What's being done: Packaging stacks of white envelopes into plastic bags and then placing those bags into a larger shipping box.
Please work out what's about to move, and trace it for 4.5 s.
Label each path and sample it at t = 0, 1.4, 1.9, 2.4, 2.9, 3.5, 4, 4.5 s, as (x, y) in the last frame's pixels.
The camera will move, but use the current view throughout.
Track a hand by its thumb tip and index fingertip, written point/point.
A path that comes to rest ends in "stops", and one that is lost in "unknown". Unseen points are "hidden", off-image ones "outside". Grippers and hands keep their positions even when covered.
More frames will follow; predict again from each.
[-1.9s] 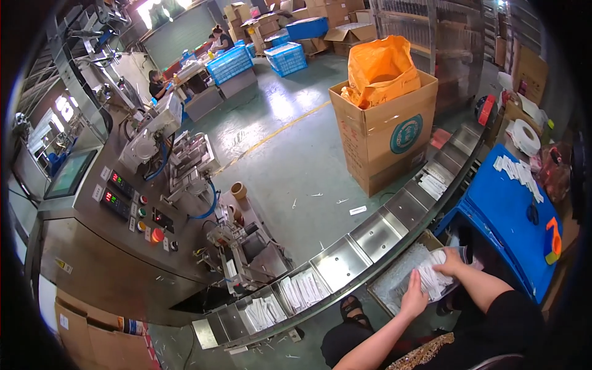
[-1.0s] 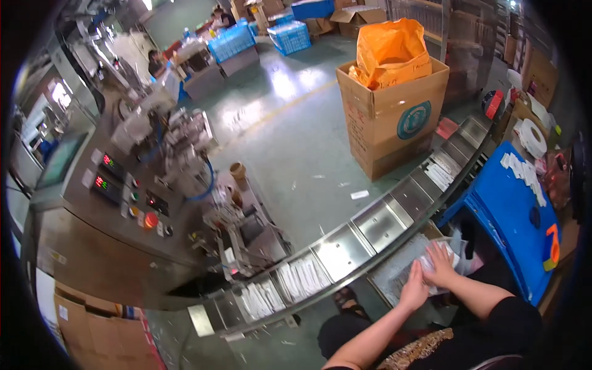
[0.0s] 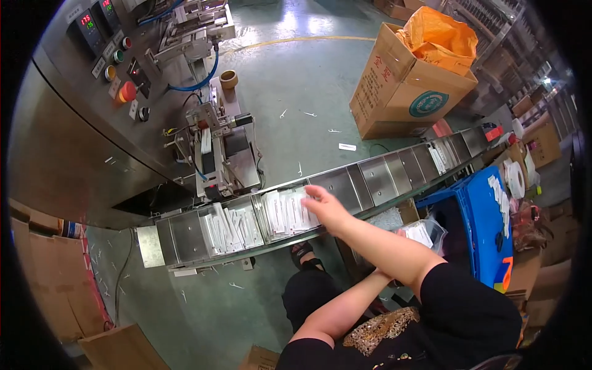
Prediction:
clear plastic bag of envelopes: (421, 238) (420, 236) (413, 255) (409, 240) (416, 232) (414, 235) (414, 239) (409, 244)
stack of white envelopes: (290, 211) (302, 202) (418, 243) (412, 239) hidden hidden hidden hidden
stack of white envelopes: hidden (282, 214) (282, 214) (282, 214) (282, 214) (277, 212) (268, 216) (262, 221)
left hand: (406, 238)/(412, 233) (411, 248)/(407, 230) (401, 254)/(396, 227) (396, 265)/(394, 238) (395, 245)/(389, 228) (398, 258)/(395, 237) (371, 289)/(378, 274) (263, 214)/(247, 206)
right hand: (301, 201)/(303, 190) (305, 203)/(307, 181) (419, 245)/(423, 220) (390, 248)/(408, 221) (314, 231)/(312, 209) (275, 209)/(298, 189) (258, 218)/(270, 199) (257, 212)/(258, 205)

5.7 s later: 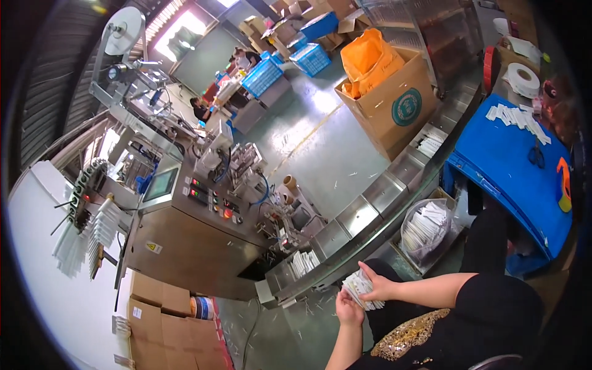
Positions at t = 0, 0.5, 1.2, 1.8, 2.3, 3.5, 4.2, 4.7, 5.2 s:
clear plastic bag of envelopes: (426, 228) (426, 228) (426, 228) (422, 228) (423, 226) (430, 224) (438, 227) stops
stack of white envelopes: (362, 290) (361, 305) (373, 309) (422, 221) (419, 224) (427, 220) hidden hidden hidden
left hand: (344, 290)/(344, 278) (344, 298)/(347, 284) (355, 300)/(365, 289) (409, 244)/(407, 239) (415, 242)/(411, 240) (422, 250)/(412, 231) (421, 246)/(414, 232) unknown
right hand: (362, 299)/(363, 261) (366, 317)/(357, 284) (376, 319)/(365, 291) (429, 222)/(433, 196) (427, 229)/(431, 208) (419, 235)/(428, 207) (438, 149)/(443, 137) (430, 146)/(437, 134) (427, 143)/(437, 134)

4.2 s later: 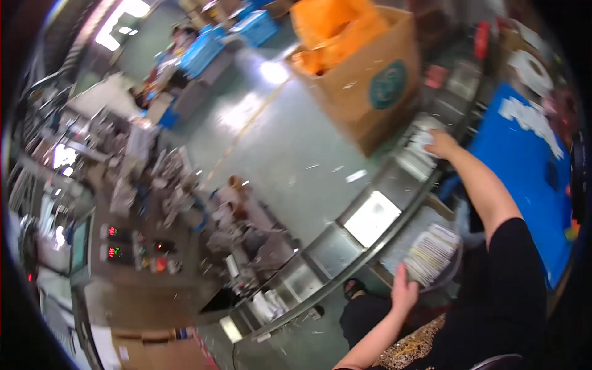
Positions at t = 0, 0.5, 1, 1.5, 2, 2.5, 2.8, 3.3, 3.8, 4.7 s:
stack of white envelopes: (421, 150) (419, 148) (419, 150) (417, 151) (417, 153) (418, 153) (414, 153) (419, 140) (427, 239) (440, 246)
right hand: (427, 148)/(431, 130) (414, 142)/(421, 123) (409, 138)/(420, 123) (408, 158)/(411, 132) (408, 155)/(411, 136) (410, 158)/(409, 140) (412, 165)/(406, 140) (418, 142)/(422, 121) (424, 255)/(428, 217) (429, 153)/(432, 135)

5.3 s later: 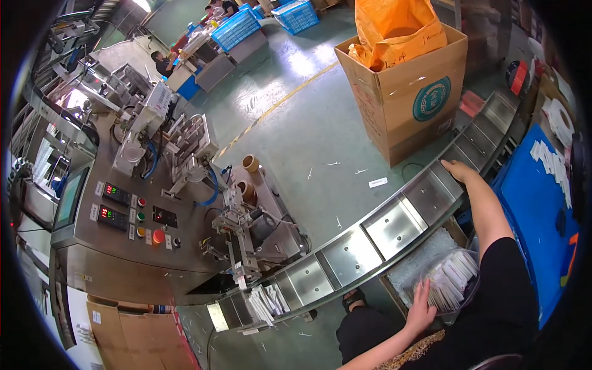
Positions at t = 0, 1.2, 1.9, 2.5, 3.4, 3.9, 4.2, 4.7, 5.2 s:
clear plastic bag of envelopes: (450, 281) (437, 273) hidden hidden hidden hidden hidden hidden hidden
left hand: (433, 305)/(427, 279) (415, 298)/(405, 283) unknown
right hand: (443, 162)/(453, 160) (472, 248)/(472, 247) unknown

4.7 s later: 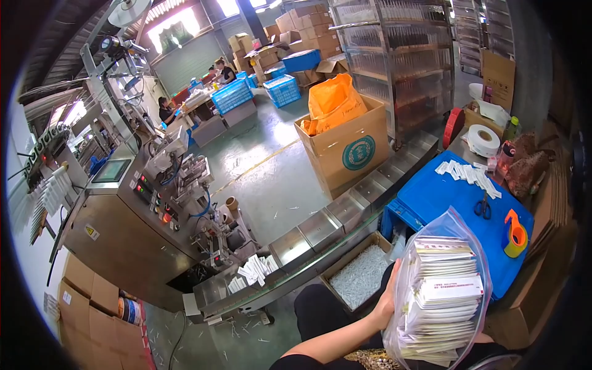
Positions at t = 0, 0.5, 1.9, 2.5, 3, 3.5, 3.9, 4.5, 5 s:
clear plastic bag of envelopes: (440, 292) (440, 291) (434, 301) (431, 302) (427, 302) (426, 307) (428, 310) (430, 307) (425, 290)
left hand: (396, 296)/(399, 264) (409, 293)/(399, 264) (407, 335)/(408, 263) unknown

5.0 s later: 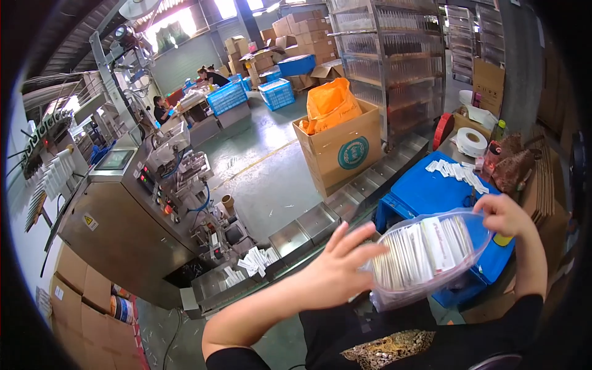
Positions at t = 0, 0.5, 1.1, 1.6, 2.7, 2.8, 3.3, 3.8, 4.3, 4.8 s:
clear plastic bag of envelopes: (427, 255) (417, 275) (409, 273) (401, 267) (404, 266) (403, 266) (403, 266) (407, 268) (417, 268) (425, 261)
left hand: (370, 291)/(375, 282) (450, 269)/(468, 246) (440, 271)/(453, 255) (436, 265)/(443, 252) (414, 281)/(441, 259) (413, 282)/(440, 261) (407, 285)/(434, 261) (421, 281)/(445, 258) (403, 297)/(424, 268) (390, 294)/(406, 261)
right hand: (489, 220)/(479, 214) (473, 231)/(460, 214) (463, 232)/(449, 216) (451, 225)/(437, 211) (456, 227)/(443, 213) (457, 227)/(445, 213) (457, 230)/(443, 215) (460, 233)/(448, 218) (471, 230)/(461, 216) (467, 228)/(456, 209)

